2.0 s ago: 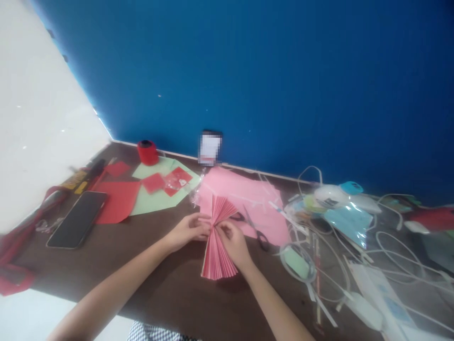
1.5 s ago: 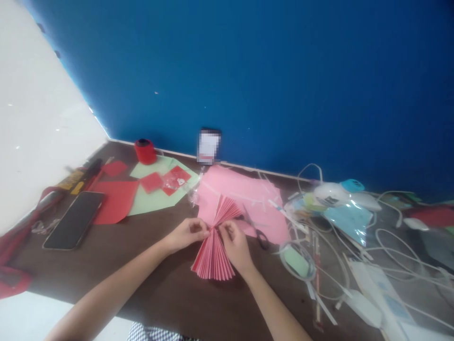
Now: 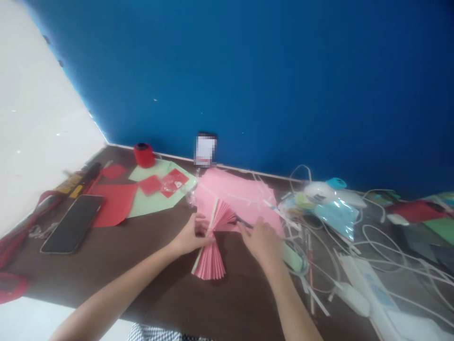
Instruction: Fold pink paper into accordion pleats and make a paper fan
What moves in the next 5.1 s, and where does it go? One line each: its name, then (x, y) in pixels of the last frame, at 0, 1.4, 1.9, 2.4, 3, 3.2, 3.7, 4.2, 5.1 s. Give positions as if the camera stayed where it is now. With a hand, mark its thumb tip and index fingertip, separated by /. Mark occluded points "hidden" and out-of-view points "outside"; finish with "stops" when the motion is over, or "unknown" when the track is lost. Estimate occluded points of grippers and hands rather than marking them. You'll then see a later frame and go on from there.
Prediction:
pink pleated paper fan: (211, 231) (192, 216) (191, 201) (208, 195) (214, 197) (212, 197) (203, 195) (213, 202) (200, 202)
black-handled scissors: (244, 223) (237, 214) (243, 223) (231, 227) (227, 220) (225, 224) (239, 218) (225, 214) (245, 218)
left hand: (213, 236)/(204, 219) (195, 211)/(194, 212) (194, 204)/(194, 203) (208, 198)/(211, 196) (213, 200)/(217, 196) (213, 200)/(217, 197) (203, 194)/(206, 195) (216, 206)/(212, 202) (196, 199)/(195, 198)
right hand: (243, 223)/(257, 221) (245, 222)/(247, 211) (252, 230)/(249, 216) (237, 242)/(233, 227) (236, 228)/(227, 218) (231, 232)/(227, 220) (230, 222)/(231, 219) (214, 219)/(222, 208) (238, 212)/(228, 213)

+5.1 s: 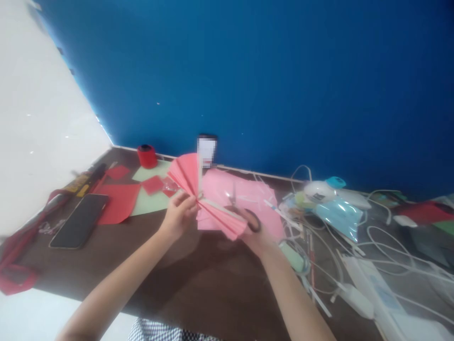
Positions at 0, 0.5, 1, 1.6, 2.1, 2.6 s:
pink pleated paper fan: (199, 200) (193, 197) (206, 210) (219, 228) (221, 228) (225, 210)
black-handled scissors: (243, 215) (245, 217) (249, 217) (257, 207) stops
left hand: (196, 196)/(195, 196) (190, 194)/(188, 195) (207, 206)/(208, 205) (223, 224)/(229, 225) (222, 232)/(229, 224) (225, 215)/(221, 202)
right hand: (237, 209)/(227, 211) (248, 221)/(247, 221) (252, 221)/(249, 218) (247, 222)/(242, 209) (248, 210)/(249, 199) (257, 197)/(255, 192)

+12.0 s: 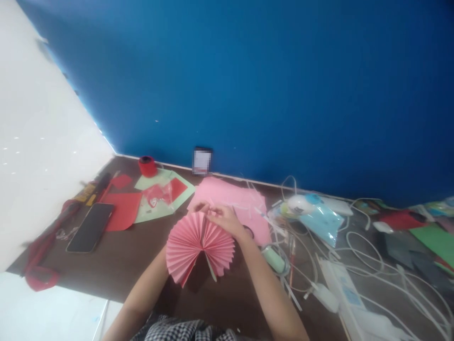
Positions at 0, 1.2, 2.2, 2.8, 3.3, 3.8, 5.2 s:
pink pleated paper fan: (203, 248) (207, 248) (202, 248) (208, 234) (205, 238) (198, 242) (196, 242)
left hand: (208, 206)/(210, 205) (207, 219)/(206, 219) (206, 216)/(208, 208) (205, 233)/(207, 232) (201, 236)/(207, 237) (196, 240)/(201, 242) (197, 240)/(191, 228)

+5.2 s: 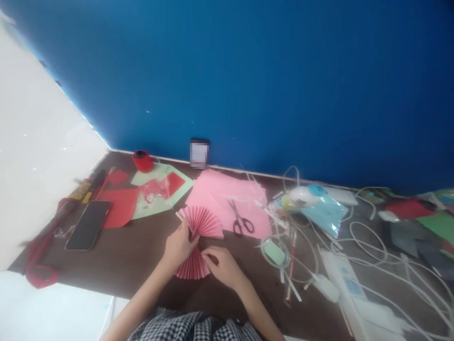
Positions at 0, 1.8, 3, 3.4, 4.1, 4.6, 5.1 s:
pink pleated paper fan: (196, 236) (192, 229) (203, 226) stops
white tape roll: (275, 252) (275, 252) (275, 252) (278, 252) (253, 235) (234, 231) (236, 232)
clear plastic wrapper: (154, 190) (154, 190) (108, 186) (112, 187) stops
left hand: (196, 234)/(189, 223) (171, 236)/(172, 234) (126, 201)/(94, 198) (168, 208)/(162, 194) (247, 248)/(249, 238) (225, 228)/(227, 227) (235, 248)/(237, 249)
right hand: (209, 254)/(202, 255) (217, 234)/(216, 233) (290, 247)/(289, 243) (286, 240)/(283, 239) (260, 236)/(262, 235) (241, 244)/(238, 242) (272, 236)/(269, 233)

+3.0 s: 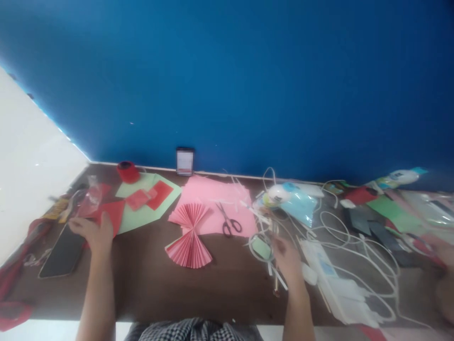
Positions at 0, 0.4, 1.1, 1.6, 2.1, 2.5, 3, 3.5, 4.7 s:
white tape roll: (261, 248) (262, 246) (238, 232) (221, 230) (222, 230) (220, 233) (219, 234) (237, 258) (239, 238)
left hand: (111, 214)/(74, 215) (157, 216)/(150, 203) (235, 245)/(236, 237) (214, 230)/(216, 229) (224, 247)/(227, 248) (216, 244)/(223, 239) (216, 246)/(224, 242) (232, 272)/(236, 264) (191, 223)/(186, 219)
right hand: (273, 240)/(273, 237) (269, 234)/(267, 233) (246, 233)/(248, 232) (229, 243)/(227, 241) (257, 232)/(255, 229) (231, 238)/(231, 234) (232, 245)/(228, 241) (252, 243)/(253, 244) (235, 241)/(238, 230)

